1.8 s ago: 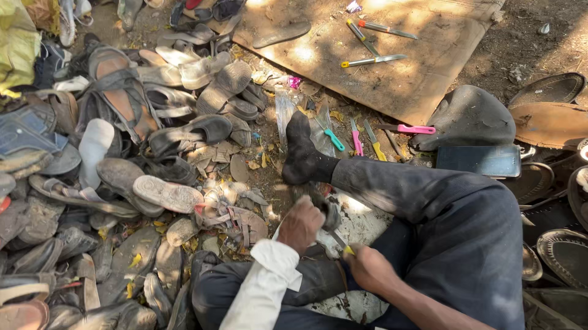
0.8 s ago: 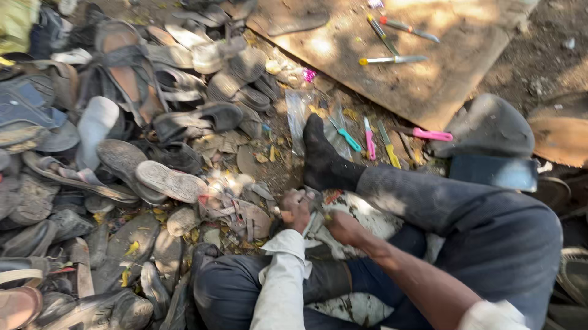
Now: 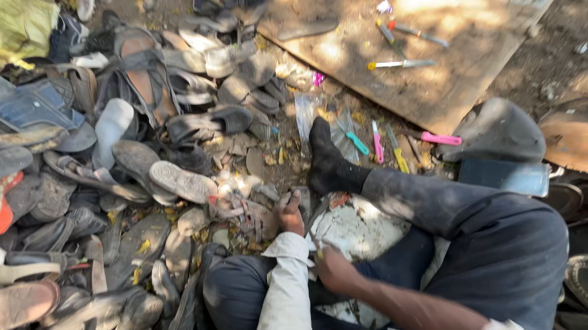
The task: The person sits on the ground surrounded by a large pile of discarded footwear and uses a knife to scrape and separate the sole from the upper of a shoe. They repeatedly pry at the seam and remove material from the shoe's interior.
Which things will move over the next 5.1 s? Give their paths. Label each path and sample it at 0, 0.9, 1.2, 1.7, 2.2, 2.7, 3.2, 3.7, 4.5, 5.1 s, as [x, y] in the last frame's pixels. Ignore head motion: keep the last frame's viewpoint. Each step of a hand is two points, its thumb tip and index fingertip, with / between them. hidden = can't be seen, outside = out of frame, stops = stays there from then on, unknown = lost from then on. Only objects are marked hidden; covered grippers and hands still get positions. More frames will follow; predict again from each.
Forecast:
yellow-handled knife: [317, 249] [327, 218] [341, 243] [331, 230] [335, 247] [332, 253] [319, 247] [343, 229] [316, 213] [319, 220]
small worn grey sandal: [300, 204] [311, 211] [313, 210] [310, 203] [314, 204] [315, 203] [313, 209] [309, 211] [304, 218] [303, 215]
left hand: [296, 191]/[296, 197] [314, 205]/[310, 205] [312, 204]/[309, 205] [311, 203]/[307, 203] [311, 203]/[309, 200] [308, 199]/[311, 197] [300, 197]/[306, 195] [295, 206]/[269, 183] [299, 198]/[292, 203] [291, 206]/[285, 212]
right hand: [316, 260]/[322, 257] [328, 222]/[332, 226] [338, 244]/[340, 236] [333, 233]/[331, 243] [337, 247]/[330, 256] [328, 257]/[326, 268] [316, 256]/[320, 259] [339, 238]/[339, 228] [322, 220]/[313, 208] [327, 249]/[325, 245]

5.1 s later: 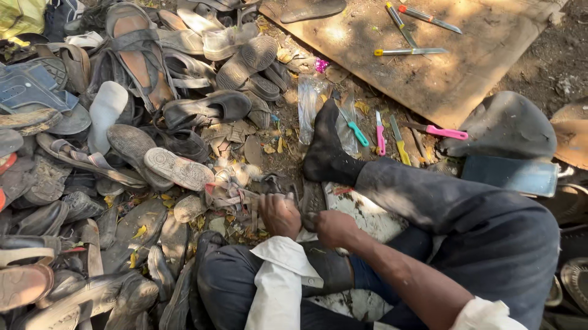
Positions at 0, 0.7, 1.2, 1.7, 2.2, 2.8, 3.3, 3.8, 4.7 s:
yellow-handled knife: [319, 209] [323, 217] [304, 220] [312, 211] [362, 216] [357, 201] [350, 206] [354, 210] [360, 218]
small worn grey sandal: [303, 204] [288, 211] [285, 224] [284, 223] [252, 234] hidden hidden hidden hidden
small grey-brown sole: hidden [315, 201] [315, 201] [315, 201] [315, 201] [315, 201] [322, 216] hidden hidden
dusty dark strapped shoe: [138, 154] [138, 154] [138, 154] [138, 154] [138, 154] [138, 154] [138, 154] [138, 154] [177, 164]
left hand: [291, 194]/[285, 200] [280, 207]/[275, 213] [290, 224]/[285, 229] [283, 232]/[278, 237] [254, 243]/[255, 245] [298, 149]/[278, 153] [309, 221]/[303, 222] [170, 207]/[170, 208] [202, 193]/[184, 196]
right hand: [326, 237]/[325, 234] [331, 223]/[332, 221] [322, 228]/[322, 227] [326, 215]/[311, 204] [376, 231]/[365, 212] [353, 216]/[358, 221] [337, 227]/[341, 227] [404, 202]/[404, 202] [354, 232]/[358, 240]

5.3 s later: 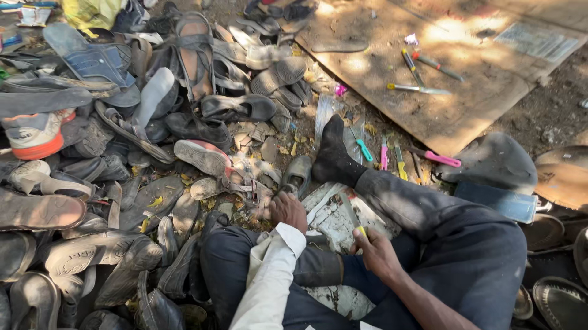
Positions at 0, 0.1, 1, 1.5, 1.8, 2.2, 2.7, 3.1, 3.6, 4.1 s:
yellow-handled knife: [356, 223] [355, 224] [318, 193] [320, 209] [314, 202] [311, 211] [307, 231] [324, 228] [339, 239] [344, 240]
dusty dark strapped shoe: [294, 182] [294, 182] [287, 176] [287, 173] [286, 174] [289, 175] [295, 183] [317, 186] [332, 191] [347, 189]
left hand: [295, 200]/[288, 196] [294, 199]/[289, 195] [298, 193]/[299, 194] [305, 189]/[298, 186] [305, 189]/[298, 186] [307, 188]/[292, 185] [309, 193]/[299, 196] [331, 202]/[321, 202] [340, 199]/[325, 210] [340, 186]/[339, 198]
right hand: [356, 229]/[355, 244] [355, 231]/[355, 246] [319, 199]/[325, 204] [320, 211]/[324, 217] [312, 211]/[311, 220] [309, 222]/[310, 228] [309, 238]/[312, 245] [322, 230]/[323, 239] [341, 251]/[345, 251] [343, 250]/[348, 252]

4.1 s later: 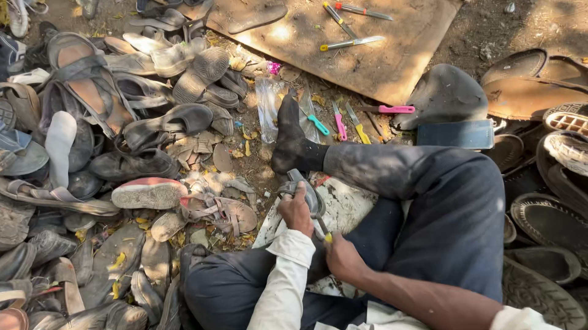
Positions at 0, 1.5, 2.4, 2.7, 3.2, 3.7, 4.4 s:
yellow-handled knife: [325, 233] [301, 196] [292, 215] [298, 250] [300, 220] [313, 217] [317, 269]
dusty dark strapped shoe: [304, 193] [268, 192] [258, 195] [259, 200] [268, 197] [287, 192] [289, 205]
left hand: [300, 183]/[304, 195] [289, 191]/[286, 193] [278, 191]/[274, 194] [269, 192]/[269, 194] [277, 220]/[270, 222] [300, 214]/[295, 221] [290, 209]/[294, 211]
right hand: [328, 244]/[333, 242] [299, 201]/[304, 202] [293, 223]/[299, 223] [300, 255]/[305, 254] [304, 226]/[308, 228] [315, 223]/[321, 226] [315, 280]/[329, 302]

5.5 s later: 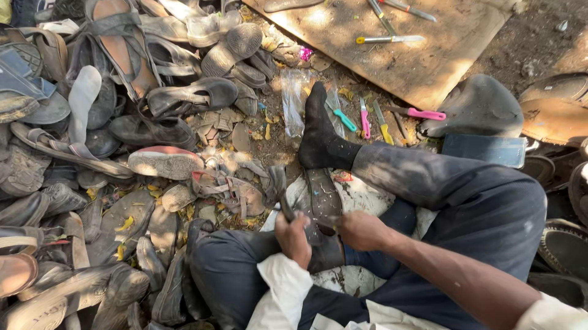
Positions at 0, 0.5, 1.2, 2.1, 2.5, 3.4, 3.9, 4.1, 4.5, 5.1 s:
yellow-handled knife: [328, 223] [334, 241] [339, 201] [353, 196] [348, 199] [318, 177] [327, 202] [326, 202] [331, 203] [356, 190]
dusty dark strapped shoe: [290, 202] [267, 214] [301, 183] [302, 181] [302, 181] [304, 176] [303, 175] [301, 173] [228, 197] outside
dark speckled sole: [323, 194] [323, 194] [323, 194] [323, 194] [323, 194] [323, 194] [321, 189] [319, 188] [316, 206] [312, 192]
left hand: [302, 216]/[297, 212] [298, 244]/[287, 240] [314, 199]/[299, 190] [323, 202]/[299, 188] [323, 201]/[298, 187] [313, 200]/[305, 189] [309, 205]/[299, 197] [309, 194]/[304, 195] [238, 198]/[232, 204] [194, 42]/[179, 48]
right hand: [342, 235]/[343, 233] [348, 237]/[339, 235] [351, 212]/[344, 201] [358, 202]/[354, 193] [354, 204]/[349, 196] [335, 189]/[334, 189] [339, 224]/[332, 200] [337, 222]/[330, 199] [343, 222]/[330, 199] [367, 200]/[363, 185]

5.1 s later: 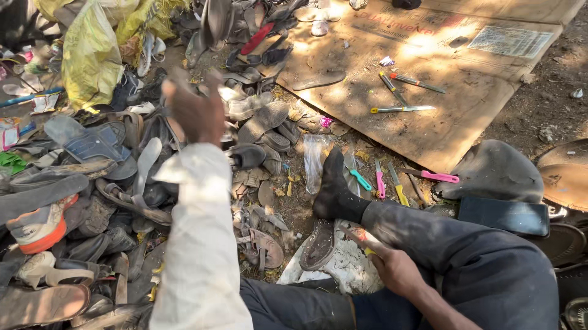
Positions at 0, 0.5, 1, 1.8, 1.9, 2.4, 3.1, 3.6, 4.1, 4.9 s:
yellow-handled knife: [362, 246] [349, 241] [353, 246] [359, 254] [360, 253] [352, 252] [352, 246] [348, 249] [347, 242] [328, 231]
dark speckled sole: [319, 244] [336, 255] hidden hidden hidden hidden hidden hidden hidden hidden
small black shoe: [191, 269] [191, 269] [191, 269] [148, 265] [135, 260] [294, 226] [305, 229] [318, 232] [313, 229] [307, 227]
left hand: [227, 115]/[217, 120] [329, 266]/[325, 266] [192, 267]/[195, 264] [166, 261]/[143, 259] [149, 257]/[127, 253] [276, 218]/[268, 212] [311, 244]/[309, 244] [320, 242]/[317, 243] [317, 230]/[311, 233] [312, 231]/[307, 234]
right hand: [372, 257]/[370, 241] [338, 260]/[346, 264] [371, 253]/[362, 241] [350, 270]/[360, 272] [350, 270]/[359, 272] [344, 267]/[355, 271] [357, 255]/[361, 273] [354, 258]/[362, 266] [354, 252]/[359, 248] [333, 245]/[335, 241]

